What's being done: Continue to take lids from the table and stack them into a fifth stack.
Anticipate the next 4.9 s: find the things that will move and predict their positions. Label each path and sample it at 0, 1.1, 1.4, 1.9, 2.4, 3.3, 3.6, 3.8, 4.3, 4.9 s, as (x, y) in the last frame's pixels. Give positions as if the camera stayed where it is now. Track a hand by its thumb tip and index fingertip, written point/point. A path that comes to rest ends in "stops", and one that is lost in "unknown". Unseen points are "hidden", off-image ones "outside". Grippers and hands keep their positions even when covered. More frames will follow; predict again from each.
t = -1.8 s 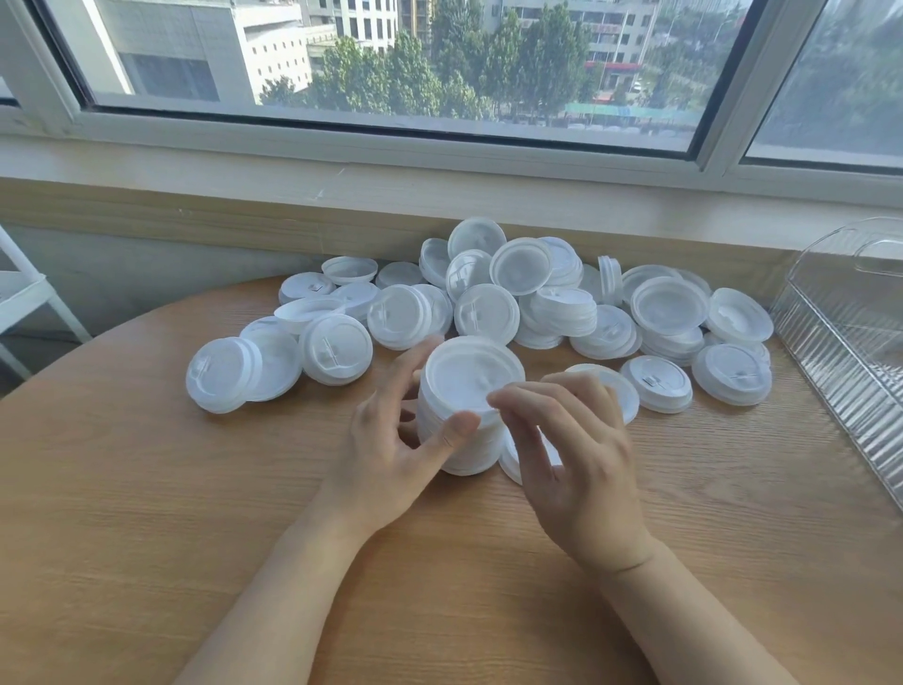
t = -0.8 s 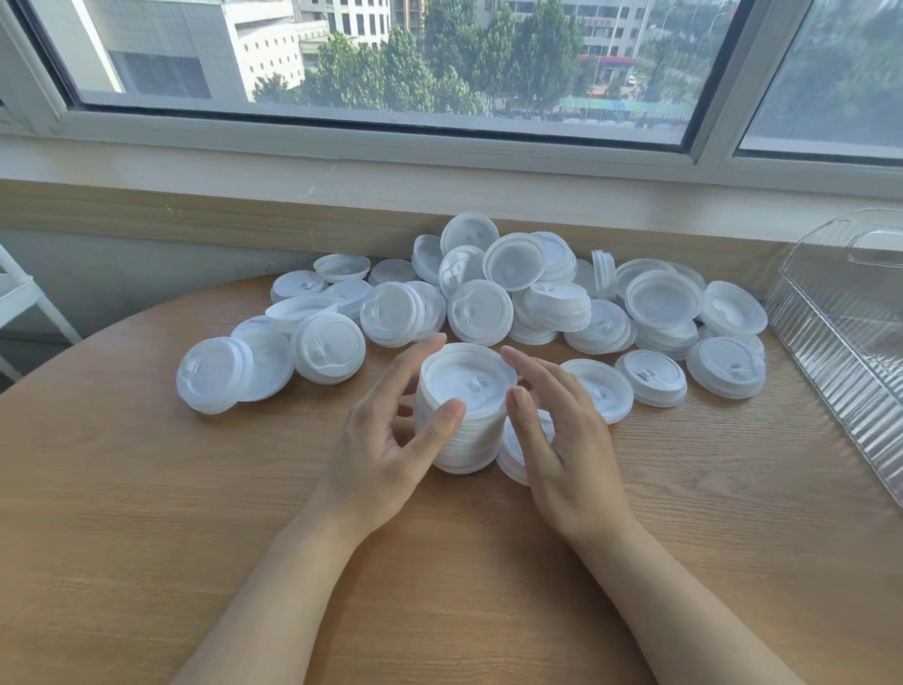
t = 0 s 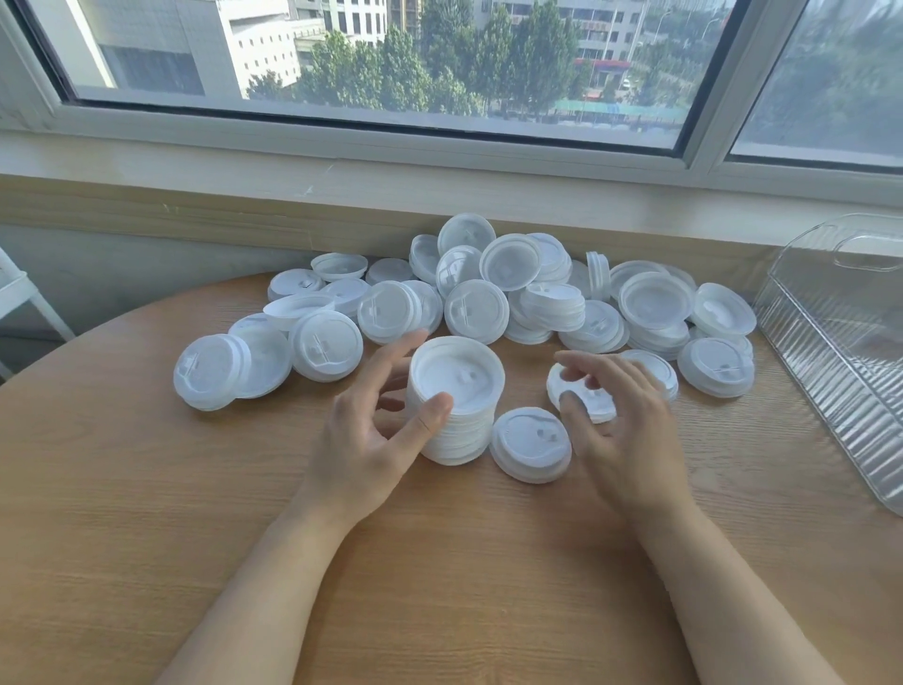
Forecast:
tall stack of white lids: (454, 405) (438, 398) (438, 399) (440, 400) (441, 401) (453, 407) (460, 417) (465, 416) (468, 413) (455, 414)
white plastic cup lid: (457, 374) (439, 367) (441, 368) (443, 369) (444, 370) (449, 378) hidden hidden hidden hidden
white plastic cup lid: (531, 443) (530, 438) (528, 429) (535, 400) (546, 388) (507, 343) (473, 371) (474, 377) (476, 379) (461, 382)
white plastic cup lid: (583, 391) (591, 373) stops
left hand: (447, 401)/(430, 338) (459, 417)/(419, 327) (459, 416)/(419, 328) (463, 417)/(420, 330) (463, 418)/(422, 330) (478, 427)/(429, 325) (487, 433)/(446, 336) (480, 418)/(444, 331) (458, 397)/(455, 341) (465, 410)/(443, 349)
right hand: (566, 395)/(555, 363) (491, 480)/(503, 389) (488, 474)/(503, 363) (511, 432)/(505, 375) (537, 406)/(555, 321) (533, 385)/(523, 372) (512, 397)/(495, 386) (524, 397)/(517, 347) (525, 386)/(497, 372) (493, 406)/(491, 350)

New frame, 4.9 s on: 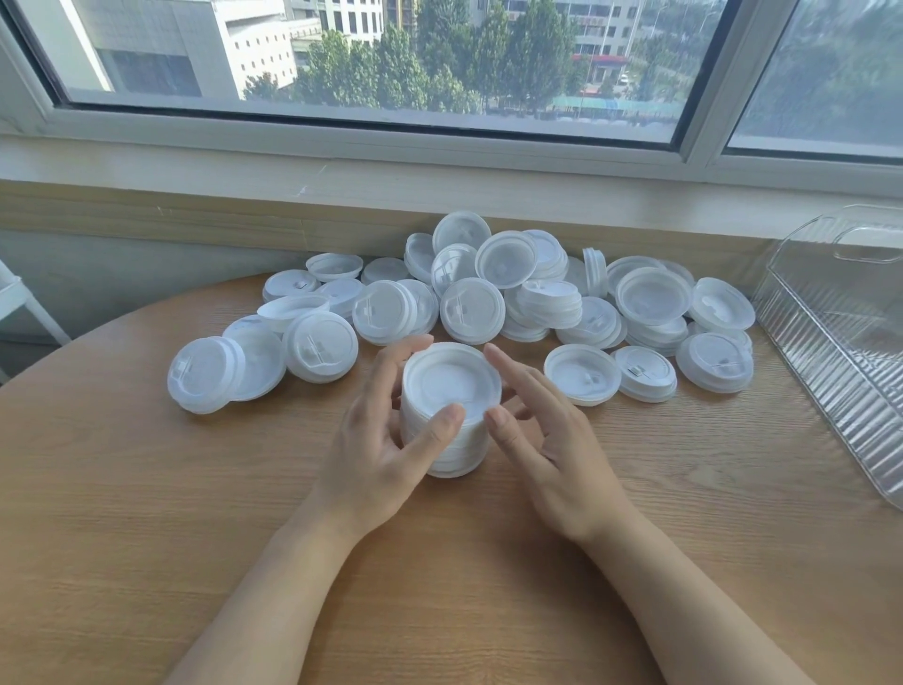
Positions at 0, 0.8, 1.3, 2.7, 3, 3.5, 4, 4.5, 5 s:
tall stack of white lids: (449, 414) (385, 388) (396, 390) (447, 415) (452, 411) (458, 412) (450, 402) (442, 396) (442, 395)
white plastic cup lid: (451, 381) (383, 356) (396, 357) hidden hidden hidden hidden hidden hidden
white plastic cup lid: (473, 377) (473, 377) (474, 418) (473, 349) (447, 371) (462, 378) (444, 369) (436, 361) (436, 364)
white plastic cup lid: (583, 374) (583, 374) (583, 374) (583, 374) (583, 374) (583, 374) (579, 369) (542, 349) (534, 359)
left hand: (459, 409)/(436, 349) (403, 367)/(364, 319) (409, 375)/(376, 323) (468, 408)/(433, 327) (467, 406)/(429, 317) (469, 409)/(445, 334) (462, 404)/(428, 329) (453, 396)/(418, 323) (455, 399)/(420, 325)
right hand: (487, 405)/(486, 349) (465, 444)/(459, 375) (457, 452)/(483, 364) (518, 387)/(502, 379) (521, 395)/(519, 339) (506, 393)/(506, 347) (563, 372)/(567, 343) (551, 381)/(549, 379) (536, 387)/(535, 391)

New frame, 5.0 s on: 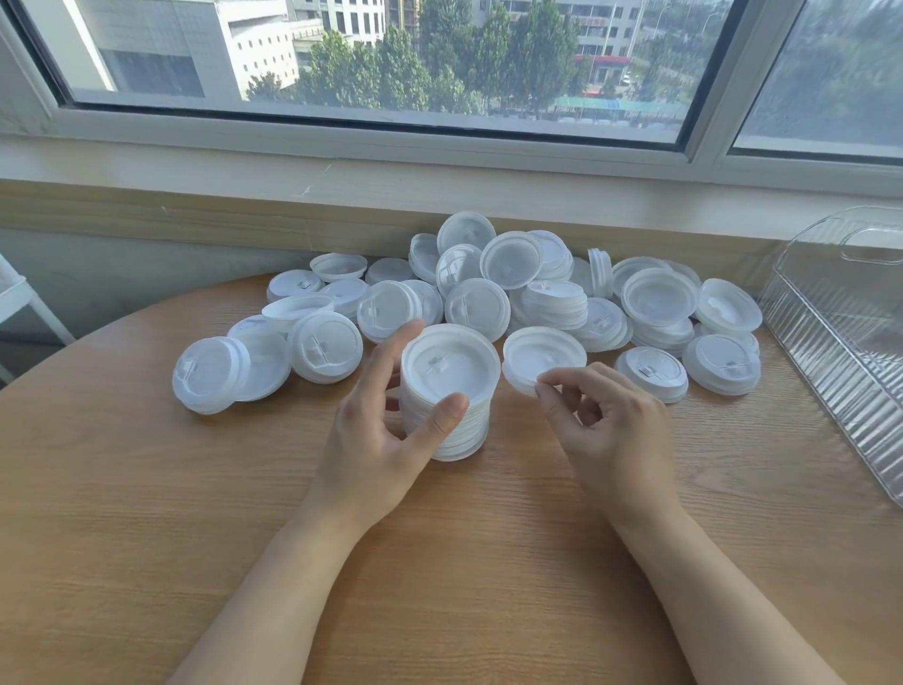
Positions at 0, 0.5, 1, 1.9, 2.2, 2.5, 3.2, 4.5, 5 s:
tall stack of white lids: (449, 397) (452, 397) (459, 414) (476, 408) (476, 409) (474, 411) (417, 384) (462, 413) (464, 406)
white plastic cup lid: (545, 360) (563, 348) (501, 359) (485, 371) (486, 372) (481, 377) (417, 347) hidden hidden
white plastic cup lid: hidden (542, 403) (540, 430) (540, 430) (540, 430) (540, 430) (545, 424) (484, 356) (468, 369)
left hand: (463, 400)/(427, 326) (464, 401)/(430, 327) (476, 411)/(443, 325) (474, 404)/(452, 330) (474, 403)/(453, 325) (474, 407)/(457, 341) (443, 387)/(392, 317) (486, 420)/(451, 332) (482, 414)/(433, 317)
right hand: (543, 388)/(541, 392) (560, 378)/(556, 382) (533, 387)/(520, 383) (539, 384)/(522, 338) (524, 388)/(519, 340) (513, 397)/(514, 343) (495, 454)/(508, 394) (531, 394)/(505, 381) (511, 404)/(504, 345)

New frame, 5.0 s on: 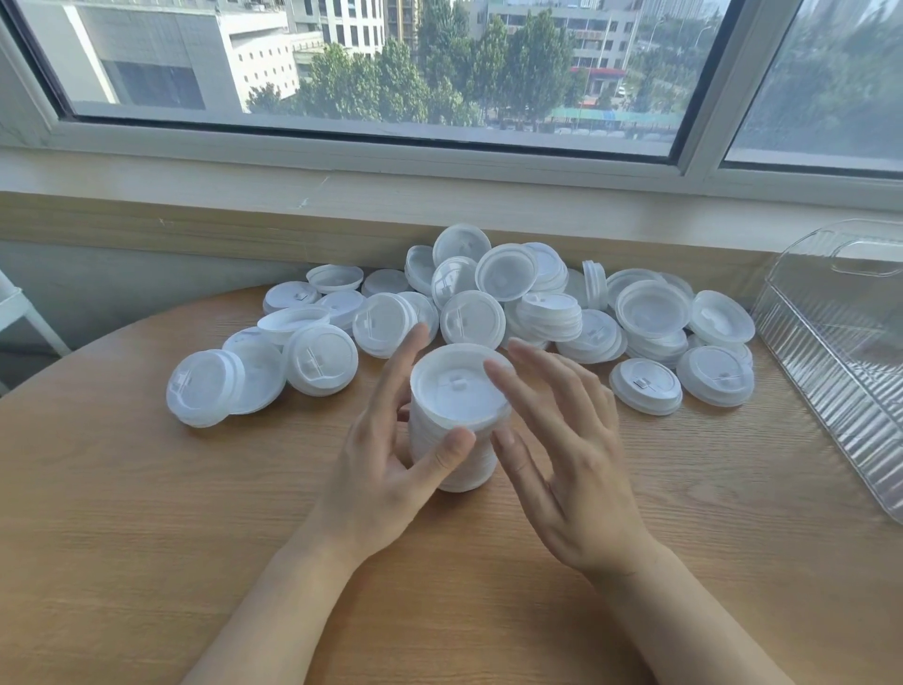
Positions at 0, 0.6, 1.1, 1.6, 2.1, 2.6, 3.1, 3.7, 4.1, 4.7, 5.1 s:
tall stack of white lids: (457, 421) (460, 423) (449, 411) (445, 406) (444, 408) (455, 414) (462, 427) (471, 424) stops
white plastic cup lid: (461, 384) (467, 387) (452, 376) (447, 372) (448, 373) (460, 377) hidden hidden hidden hidden hidden
white plastic cup lid: (646, 386) (646, 386) (642, 383) (518, 410) (513, 397) (548, 344) (493, 365) (475, 385) stops
left hand: (475, 429)/(427, 331) (470, 428)/(447, 349) (462, 418)/(427, 340) (455, 415)/(417, 337) (457, 415)/(422, 337) (466, 423)/(422, 337) (483, 427)/(443, 342) (460, 408)/(428, 327) (459, 400)/(452, 345) (474, 422)/(452, 350) (477, 424)/(450, 348)
right hand: (505, 419)/(497, 360) (517, 407)/(495, 365) (585, 405)/(618, 365) (496, 446)/(530, 360) (530, 405)/(539, 356) (560, 383)/(556, 377) (528, 398)/(514, 396) (532, 409)/(535, 346) (535, 397)/(521, 347) (520, 395)/(512, 355) (634, 367)/(658, 334)

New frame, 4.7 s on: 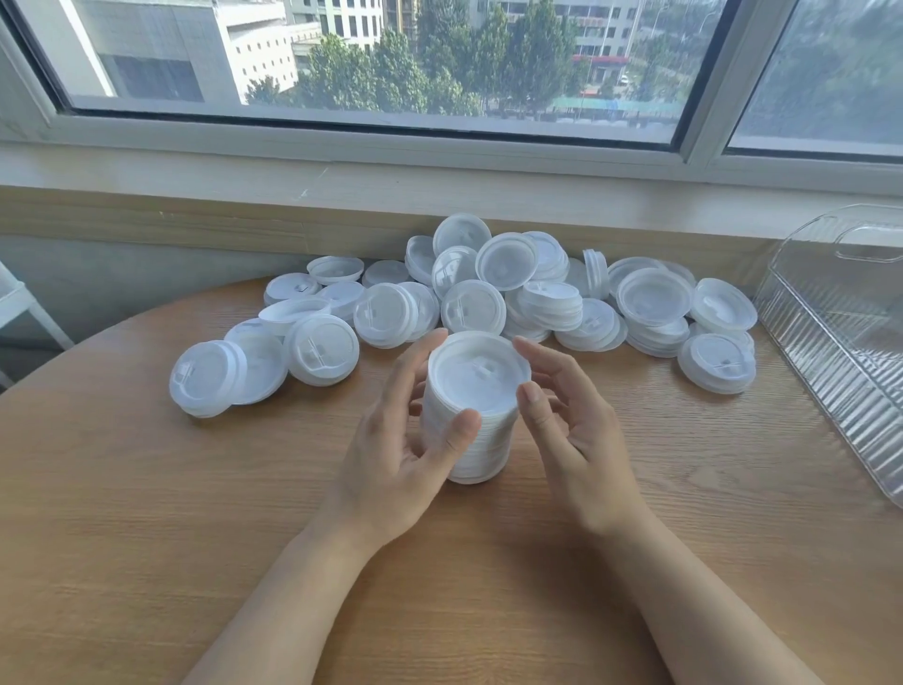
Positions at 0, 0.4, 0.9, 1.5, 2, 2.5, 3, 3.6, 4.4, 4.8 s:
tall stack of white lids: (471, 411) (473, 409) (472, 409) (453, 394) (444, 390) (445, 391) (445, 391) (477, 417) stops
white plastic cup lid: (478, 373) (478, 370) (478, 370) (454, 356) (446, 353) (446, 353) (446, 353) hidden hidden hidden
white plastic cup lid: (717, 362) (717, 362) (656, 379) (528, 400) (519, 376) (529, 407) (537, 362) (497, 355) (488, 368) (487, 374)
left hand: (475, 408)/(452, 338) (478, 410)/(450, 335) (478, 410)/(447, 337) (457, 393)/(423, 326) (452, 388)/(414, 319) (452, 390)/(414, 320) (452, 390)/(414, 321) (487, 416)/(458, 337) (474, 394)/(460, 332) (478, 407)/(463, 335)
right hand: (520, 382)/(512, 342) (635, 354)/(659, 322) (636, 378)/(652, 354) (518, 420)/(545, 353) (529, 413)/(541, 326) (546, 379)/(557, 367) (568, 368)/(553, 349) (528, 392)/(525, 358) (535, 387)/(526, 333) (529, 391)/(523, 339)

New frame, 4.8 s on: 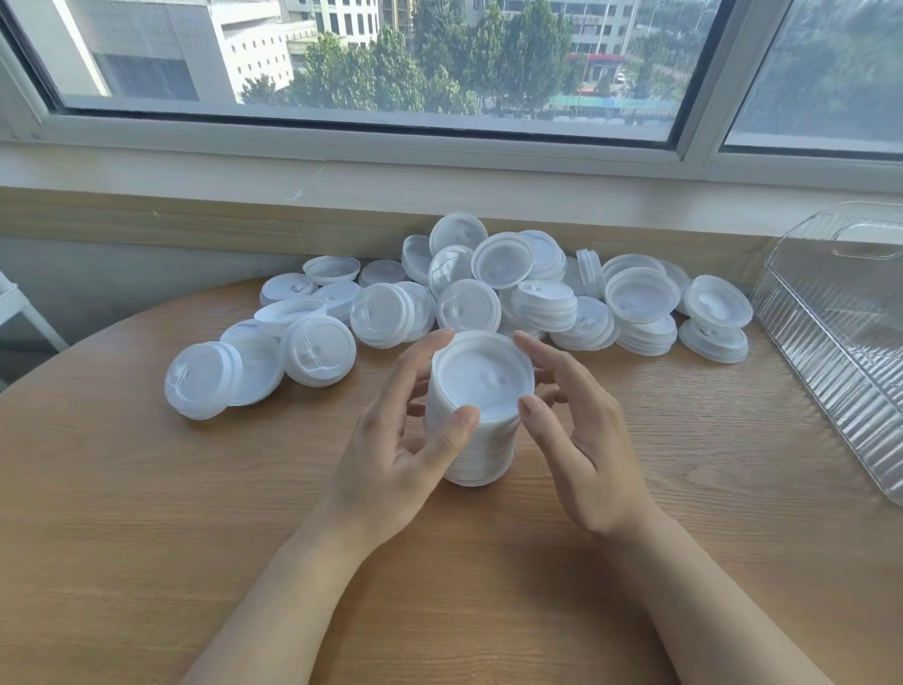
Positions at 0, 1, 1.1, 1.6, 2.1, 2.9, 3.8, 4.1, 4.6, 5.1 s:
tall stack of white lids: (477, 412) (394, 375) (393, 374) (391, 373) (355, 357) (357, 355) (352, 346) stops
white plastic cup lid: (483, 376) (395, 339) (394, 338) (392, 335) (353, 321) (358, 322) (357, 314) stops
white plastic cup lid: (468, 308) (464, 308) (461, 306) (445, 327) (420, 346) (433, 314) (448, 345) (448, 332) (452, 331) (462, 334)
left hand: (475, 408)/(459, 336) (417, 368)/(361, 304) (415, 368)/(361, 304) (413, 364)/(361, 305) (370, 342)/(319, 291) (373, 348)/(331, 289) (369, 342)/(333, 281) stops
right hand: (526, 391)/(519, 339) (481, 322)/(490, 297) (471, 319)/(486, 290) (437, 343)/(461, 300) (408, 380)/(415, 321) (429, 359)/(458, 281) (423, 362)/(462, 300) (421, 353)/(459, 290) (413, 355)/(456, 304) (448, 353)/(482, 347)

